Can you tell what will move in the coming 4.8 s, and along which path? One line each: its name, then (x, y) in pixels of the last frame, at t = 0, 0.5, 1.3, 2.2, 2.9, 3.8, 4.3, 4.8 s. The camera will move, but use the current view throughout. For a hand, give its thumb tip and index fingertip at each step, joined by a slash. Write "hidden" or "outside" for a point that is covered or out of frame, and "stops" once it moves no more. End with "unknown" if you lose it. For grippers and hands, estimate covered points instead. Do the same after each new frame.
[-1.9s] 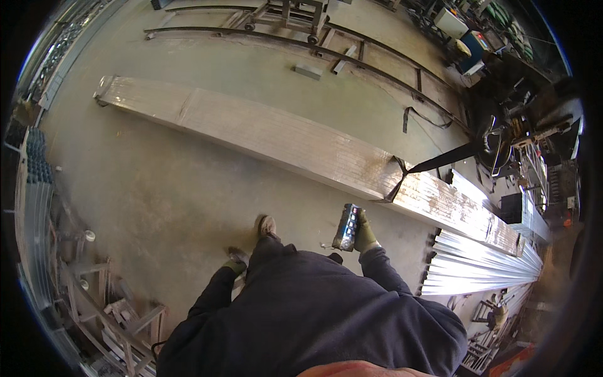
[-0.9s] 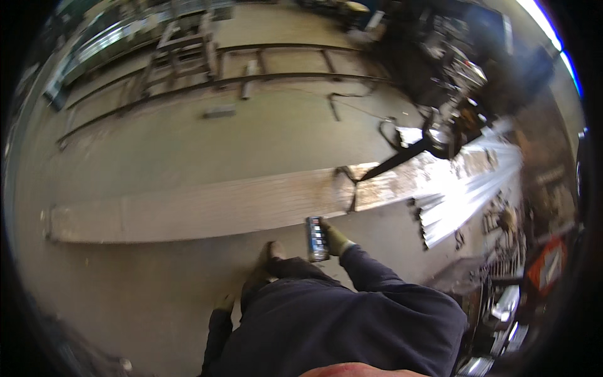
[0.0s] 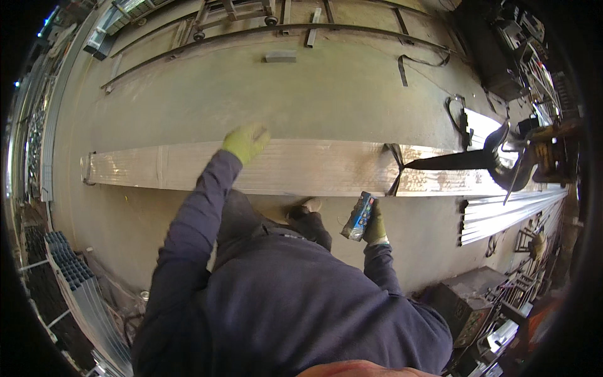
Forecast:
blue crane remote control: (359, 216) (363, 167) (338, 22) (279, 10) (217, 31) (169, 87) (207, 129) (211, 256)
steel frame rail trolley: (236, 9) (236, 9) (236, 9) outside outside hidden hidden hidden
left hand: (267, 135)/(261, 127) (217, 131)/(211, 130) (261, 10)/(257, 9) (255, 18)/(259, 15) (237, 22)/(243, 20) (210, 49)/(217, 47) (233, 65)/(239, 63) (322, 125)/(327, 123)
right hand: (380, 201)/(362, 203) (387, 155)/(368, 149) (355, 9)/(340, 17) (296, 0)/(288, 8) (230, 28)/(230, 29) (168, 98)/(180, 91) (209, 150)/(226, 138) (214, 284)/(228, 272)

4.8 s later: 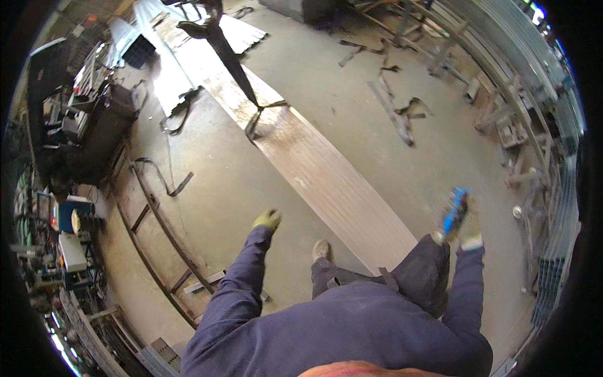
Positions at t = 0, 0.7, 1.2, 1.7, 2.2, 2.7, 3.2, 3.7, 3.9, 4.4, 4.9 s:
blue crane remote control: (453, 215) (403, 111) (398, 60) (380, 9) (349, 9) outside outside outside outside outside outside
left hand: (280, 213)/(275, 211) (324, 222)/(310, 230) (348, 205)/(336, 216) (324, 38)/(316, 44) (397, 110)/(397, 123) (413, 65)/(415, 75) (393, 74)/(396, 83) (351, 42)/(352, 51) (332, 41)/(336, 52) (280, 30)/(279, 39) (252, 19)/(252, 28)
right hand: (472, 194)/(454, 192) (406, 93)/(392, 104) (394, 41)/(383, 52) outside/(370, 5) outside/(338, 9) outside outside outside outside outside outside

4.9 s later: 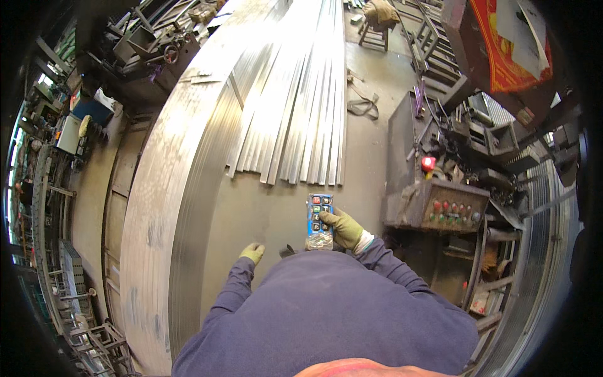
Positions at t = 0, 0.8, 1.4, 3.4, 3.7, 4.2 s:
blue crane remote control: (320, 221) (345, 119) (335, 54) outside outside outside
long strapped bundle of metal tubes: (170, 207) (170, 207) (170, 207) (146, 50) (154, 48) (168, 47)
left hand: (264, 247)/(259, 246) (282, 167)/(278, 170) (281, 74)/(277, 78) (198, 20)/(182, 19) (208, 18)/(201, 20) (196, 36)/(197, 44)
right hand: (322, 213)/(315, 206) (349, 111)/(341, 111) (339, 47)/(334, 50) outside outside/(209, 0) outside

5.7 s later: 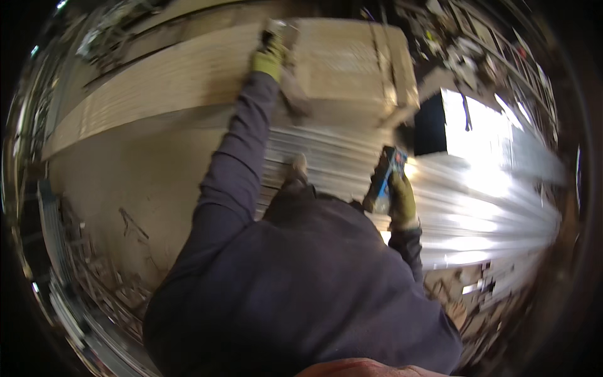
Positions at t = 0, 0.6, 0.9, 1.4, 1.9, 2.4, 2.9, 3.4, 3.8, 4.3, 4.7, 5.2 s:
blue crane remote control: (384, 179) (382, 139) (379, 100) (385, 49) (364, 17) (362, 3) (370, 0) (372, 1) outside stops
long strapped bundle of metal tubes: (165, 85) (176, 32) (187, 6) outside outside outside outside outside outside outside outside outside
left hand: (283, 46)/(283, 53) outside/(263, 5) outside outside outside outside outside outside outside outside outside outside
right hand: (397, 176)/(385, 162) (391, 131)/(381, 127) (387, 95)/(378, 94) (392, 42)/(382, 46) (372, 9)/(365, 15) outside/(361, 3) outside/(371, 1) outside/(373, 1) outside stops

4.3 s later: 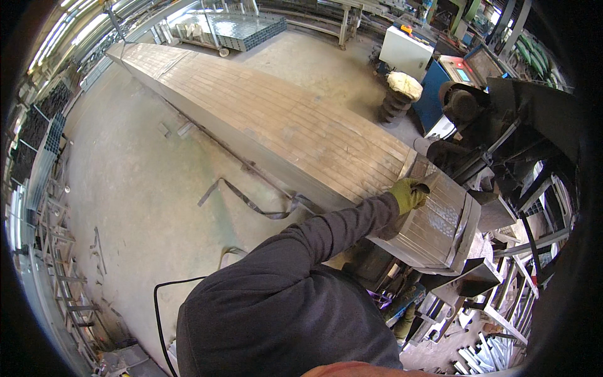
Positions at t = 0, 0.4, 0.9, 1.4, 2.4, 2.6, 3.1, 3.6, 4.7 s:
blue crane remote control: (403, 303) (406, 299) (410, 295) (408, 293) (406, 288) (401, 295) (390, 303) (390, 300) (397, 292)
long strapped bundle of metal tubes: (264, 108) (263, 99) (263, 89) (264, 85) (303, 121) (306, 121) (318, 127) (322, 120) (337, 111)
left hand: (425, 190)/(425, 190) (428, 171)/(429, 174) (421, 148)/(423, 154) (405, 135)/(407, 148) (370, 119)/(364, 136) (375, 121)/(367, 139) (403, 135)/(396, 128) (412, 135)/(406, 122) (418, 130)/(415, 130)
right hand: (413, 306)/(408, 295) (417, 303)/(410, 289) (421, 296)/(413, 283) (420, 289)/(414, 276) (423, 293)/(418, 281) (407, 299)/(409, 287) (393, 306)/(397, 295) (392, 304)/(393, 293) (399, 296)/(399, 286)

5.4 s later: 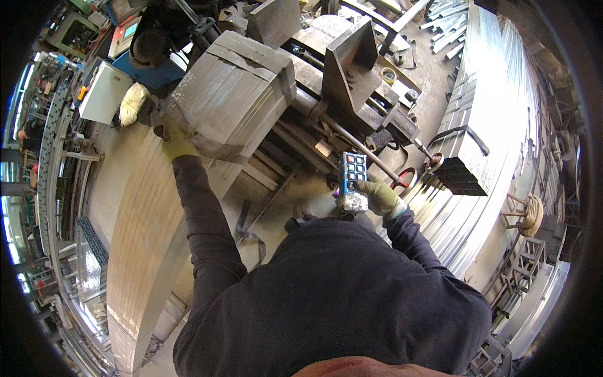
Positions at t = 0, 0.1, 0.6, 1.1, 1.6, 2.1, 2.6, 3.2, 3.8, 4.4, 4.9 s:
blue crane remote control: (354, 181) (355, 182) (363, 181) (371, 185) (373, 183) (378, 187) (389, 189) (392, 204) (379, 194) (369, 184) (374, 195)
long strapped bundle of metal tubes: (148, 231) (148, 230) (154, 214) (157, 207) (156, 208) (162, 199) (166, 189) (164, 194) (164, 188) (163, 191) (165, 194)
left hand: (168, 117)/(182, 126) (174, 111)/(185, 120) (188, 101)/(201, 110) (208, 95)/(212, 97) (211, 90)/(215, 92) (211, 78)/(224, 87) (227, 80)/(215, 72) (241, 73)/(250, 76) (253, 64)/(255, 65) (246, 84)/(250, 78) (247, 65)/(256, 61)
right hand: (359, 183)/(349, 173) (360, 184)/(349, 172) (370, 182)/(357, 169) (376, 188)/(367, 174) (377, 186)/(368, 170) (382, 190)/(374, 175) (397, 191)/(388, 178) (397, 206)/(391, 194) (385, 198)/(377, 184) (375, 186)/(366, 172) (380, 195)/(372, 183)

